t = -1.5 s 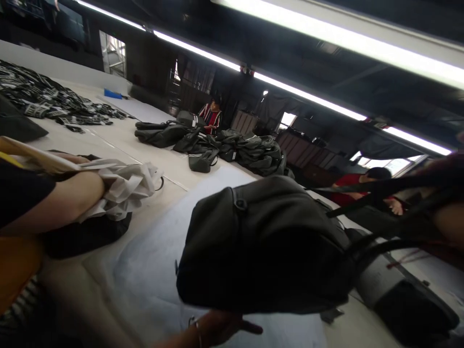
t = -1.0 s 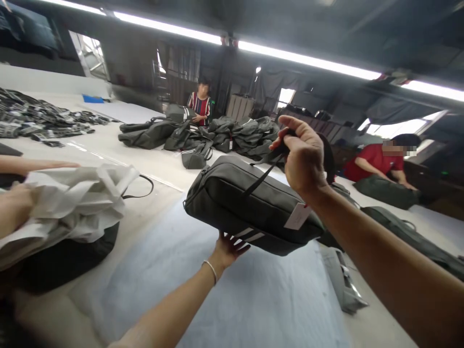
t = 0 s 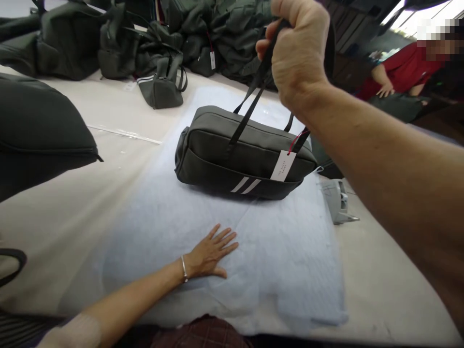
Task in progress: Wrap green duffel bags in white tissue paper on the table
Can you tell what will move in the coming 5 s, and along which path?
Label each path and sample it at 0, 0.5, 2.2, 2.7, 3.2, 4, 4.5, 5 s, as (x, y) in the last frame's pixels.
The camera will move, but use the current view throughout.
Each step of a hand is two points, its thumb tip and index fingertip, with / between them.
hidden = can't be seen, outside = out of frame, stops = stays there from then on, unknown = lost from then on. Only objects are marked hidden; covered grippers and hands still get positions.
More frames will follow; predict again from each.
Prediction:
green duffel bag with white stripes and tag: (243, 157) (246, 154) (244, 177) (213, 171) (221, 172) (220, 171) (248, 175) (248, 175)
white tissue paper sheet: (218, 222) (214, 236) (234, 225) stops
left hand: (230, 280)/(241, 246) (226, 343)/(239, 291) (162, 191)/(164, 184) unknown
right hand: (279, 34)/(271, 8) outside unknown

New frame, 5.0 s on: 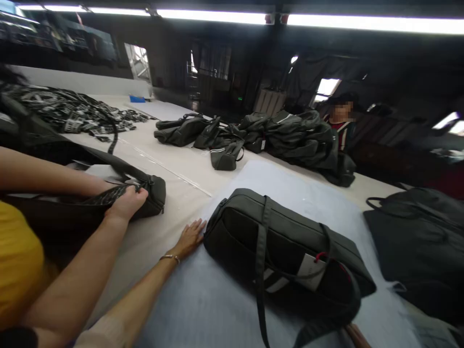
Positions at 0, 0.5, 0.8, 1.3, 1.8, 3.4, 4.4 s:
green duffel bag with white stripes and tag: (286, 253) (273, 251) (277, 254) (273, 254) (277, 263) (266, 265) (281, 264)
left hand: (201, 236)/(206, 223) (269, 307)/(285, 299) (295, 270)/(311, 258) (333, 276)/(335, 260) (326, 269)/(315, 247) (297, 276)/(284, 253) (263, 242)/(269, 240)
right hand: (350, 339)/(341, 297) (336, 295)/(328, 267) (363, 247)/(342, 247) (354, 284)/(342, 259) (338, 278)/(319, 251) (261, 194)/(249, 196) (311, 226)/(296, 204)

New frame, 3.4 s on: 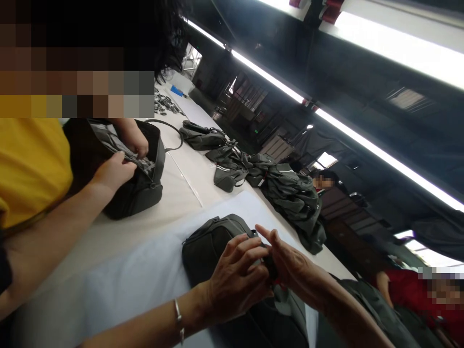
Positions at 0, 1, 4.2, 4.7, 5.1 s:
green duffel bag with white stripes and tag: (243, 285) (257, 292) (216, 235) (214, 237) (213, 238)
white tissue paper sheet: (163, 271) (163, 271) (235, 262) (234, 262) (253, 263)
left hand: (273, 294)/(269, 276) (253, 265)/(256, 265) (255, 265)/(254, 271) unknown
right hand: (273, 232)/(255, 227) (291, 266)/(283, 248) (273, 255)/(277, 252) (276, 252)/(278, 254) (297, 244)/(298, 248)

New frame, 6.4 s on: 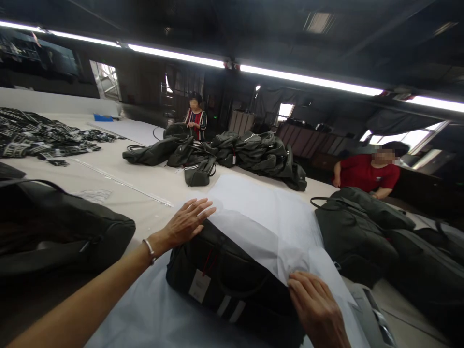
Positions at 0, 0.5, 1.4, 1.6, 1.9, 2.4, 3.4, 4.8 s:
green duffel bag with white stripes and tag: (232, 285) (232, 285) (232, 285) (232, 285) (232, 285) (232, 285) (232, 294) (227, 294)
white tissue paper sheet: (257, 242) (255, 226) (245, 236) (243, 241) (243, 241) (248, 242) (243, 235) (248, 249)
left hand: (200, 222)/(214, 211) (198, 209)/(200, 211) (196, 226)/(200, 222) outside outside (188, 297)/(192, 282) (194, 255)/(200, 234) (197, 226)/(213, 214)
right hand: (292, 288)/(287, 285) (312, 259)/(307, 250) (302, 271)/(286, 257) (297, 280)/(283, 259) (290, 281)/(283, 258) (287, 282)/(278, 260) (300, 313)/(281, 287) (295, 303)/(278, 278)

